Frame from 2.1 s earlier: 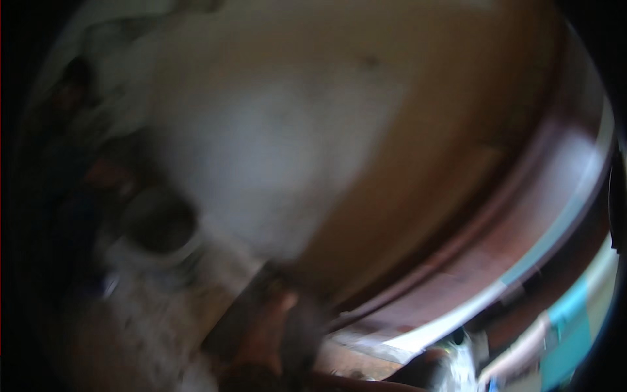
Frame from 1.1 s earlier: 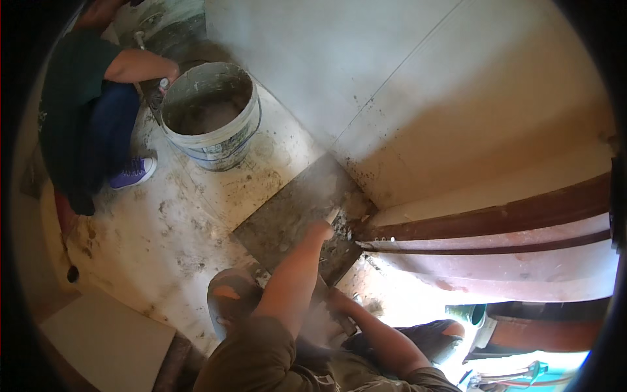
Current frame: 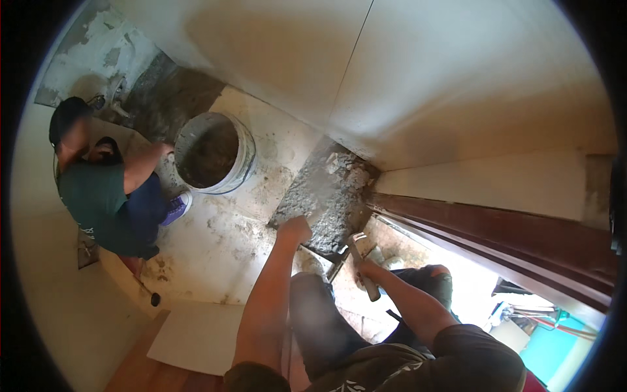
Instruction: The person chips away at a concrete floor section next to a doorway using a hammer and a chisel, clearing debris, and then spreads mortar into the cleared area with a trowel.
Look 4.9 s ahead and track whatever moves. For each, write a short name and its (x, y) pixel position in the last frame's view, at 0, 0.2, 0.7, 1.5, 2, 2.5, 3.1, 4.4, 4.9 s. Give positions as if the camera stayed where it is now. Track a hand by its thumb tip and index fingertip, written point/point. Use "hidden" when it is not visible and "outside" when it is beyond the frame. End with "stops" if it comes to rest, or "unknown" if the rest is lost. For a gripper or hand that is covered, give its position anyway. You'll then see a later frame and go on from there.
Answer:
claw hammer with wooden handle: (362, 265) (371, 281) (333, 267) (293, 192) (293, 181) (289, 178) (290, 180) (314, 193) (317, 196)
chipping tool with white handle: (313, 218) (321, 210) (303, 201) (309, 156) (307, 152) (308, 150) (310, 151) (311, 147) (320, 141)
left hand: (313, 227)/(307, 223) (313, 227)/(309, 224) (286, 206)/(287, 203) (302, 153)/(296, 139) (302, 147)/(293, 134) (304, 144)/(295, 129) (306, 145)/(296, 129) (301, 147)/(292, 139) (313, 145)/(304, 139)
right hand: (358, 261)/(358, 267) (361, 274)/(361, 280) (335, 255)/(327, 261) (293, 186)/(290, 189) (291, 177)/(288, 179) (287, 174)/(283, 176) (282, 176)/(282, 180) (312, 190)/(308, 191) (314, 194)/(310, 195)

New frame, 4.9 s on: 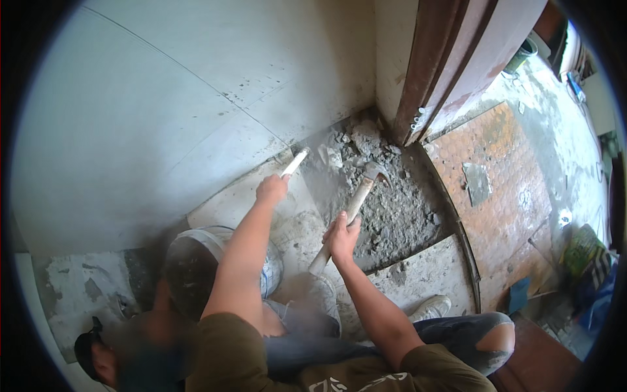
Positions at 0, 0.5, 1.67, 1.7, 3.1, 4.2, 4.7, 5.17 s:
claw hammer with wooden handle: (353, 208) (373, 207) (356, 168) (353, 166) (352, 186) (333, 167) (347, 177) (360, 187)
chipping tool with white handle: (294, 165) (305, 171) (311, 169) (311, 168) (309, 173) (308, 164) (323, 175) (321, 185)
left hand: (292, 176)/(282, 183) (301, 185)/(292, 195) (313, 186)/(315, 198) (312, 186)/(315, 198) (313, 188)/(311, 200) (313, 181)/(316, 191) (327, 186)/(337, 204) (321, 197)/(320, 212)
right hand: (347, 210)/(346, 217) (366, 203)/(365, 211) (350, 180)/(359, 183) (346, 179)/(357, 182) (348, 199)/(359, 200) (327, 179)/(337, 174) (343, 188)/(351, 187) (353, 196)/(359, 202)

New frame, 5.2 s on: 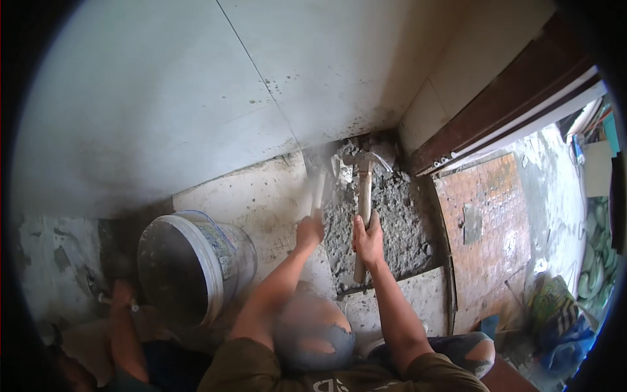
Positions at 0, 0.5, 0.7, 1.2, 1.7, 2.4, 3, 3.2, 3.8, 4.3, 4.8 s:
claw hammer with wooden handle: (364, 208) (375, 211) (372, 210) (349, 197) (325, 194) (350, 194) (368, 212) (359, 213) (373, 213) (352, 211) (346, 202)
chipping tool with white handle: (318, 194) (325, 197) (315, 184) (315, 186) (314, 192) (316, 186) (321, 185) (310, 183) (322, 199) stops
right hand: (357, 216)/(361, 221) (367, 220)/(370, 226) (365, 218)/(368, 225) (344, 204)/(352, 204) (325, 210)/(332, 203) (340, 203)/(348, 206) (360, 220)/(363, 228) (355, 221)/(358, 229) (365, 222)/(367, 229) (346, 217)/(354, 222) (341, 206)/(349, 203)

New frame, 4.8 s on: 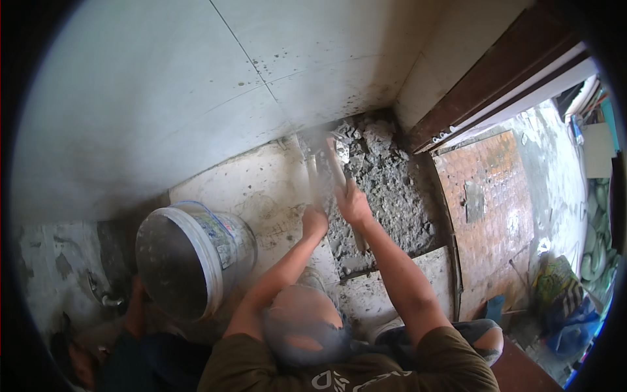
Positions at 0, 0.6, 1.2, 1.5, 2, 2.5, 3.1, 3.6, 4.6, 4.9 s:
claw hammer with wooden handle: (342, 184) (339, 181) (363, 194) (355, 194) (341, 190) (339, 186) (371, 184) (374, 186) (340, 179) (340, 180)
chipping tool with white handle: (313, 181) (310, 178) (326, 182) (311, 185) (311, 185) (307, 181) (330, 190) (317, 189) (309, 173) (310, 176)
left hand: (317, 199)/(316, 210) (313, 193)/(322, 212) (323, 205)/(322, 215) (315, 204)/(315, 216) (316, 203)/(318, 214) (312, 196)/(322, 214) (327, 210)/(322, 221) (319, 206)/(318, 216) (312, 192)/(310, 204) (314, 194)/(309, 204)
right hand: (337, 188)/(346, 184) (334, 188)/(343, 185) (355, 199)/(362, 207) (349, 200)/(356, 206) (338, 197)/(348, 194) (334, 190)/(344, 189) (368, 186)/(371, 197) (369, 189)/(372, 202) (334, 182)/(343, 186) (335, 183)/(343, 186)

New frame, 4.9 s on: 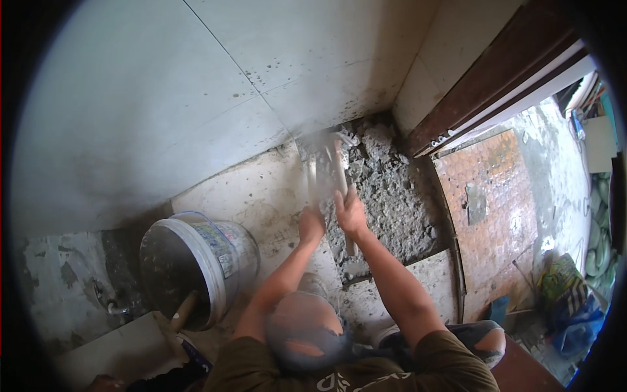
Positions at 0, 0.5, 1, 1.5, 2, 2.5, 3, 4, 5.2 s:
claw hammer with wooden handle: (342, 186) (340, 191) (347, 186) (367, 204) (369, 202) (369, 200) (375, 200) (365, 197) (314, 188)
chipping tool with white handle: (312, 182) (307, 183) (309, 179) (311, 178) (300, 156) (305, 156) (303, 157) (301, 167) (292, 159)
left hand: (317, 200)/(313, 210) (311, 200)/(307, 210) (304, 196)/(295, 204) (311, 194)/(306, 206) (299, 171)/(291, 180) (304, 173)/(294, 182) (305, 175)/(297, 187) (295, 183)/(285, 191) (280, 172)/(266, 176)
right hand: (337, 189)/(345, 192) (333, 197)/(340, 198) (337, 190)/(341, 196) (361, 207)/(361, 216) (365, 207)/(364, 217) (366, 206)/(364, 216) (371, 203)/(369, 215) (361, 198)/(359, 209) (309, 186)/(306, 194)

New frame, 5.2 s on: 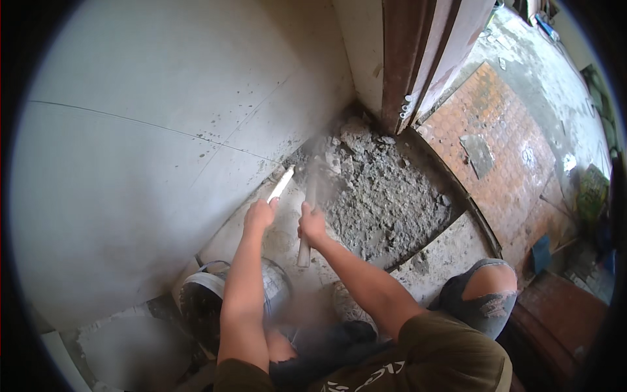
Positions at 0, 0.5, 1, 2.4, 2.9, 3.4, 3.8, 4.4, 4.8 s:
claw hammer with wooden handle: (310, 204) (336, 207) (356, 200) (368, 203) (347, 202) (348, 207) (347, 207) (349, 201) (343, 202)
chipping tool with white handle: (281, 185) (287, 173) (293, 185) (321, 206) (318, 208) (321, 208) (320, 210) (320, 206) (318, 211)
left hand: (275, 201)/(265, 209) (285, 189)/(277, 197) (294, 199)/(286, 209) (333, 224)/(333, 227) (332, 226)/(333, 230) (336, 228)/(335, 230) (335, 228)/(335, 232) (336, 226)/(331, 228) (333, 227)/(330, 229)
right hand: (304, 204)/(305, 212) (332, 205)/(332, 215) (352, 198)/(349, 209) (365, 205)/(371, 213) (343, 206)/(354, 213) (346, 211)/(354, 216) (345, 213)/(354, 219) (344, 208)/(350, 208) (339, 208)/(351, 208)

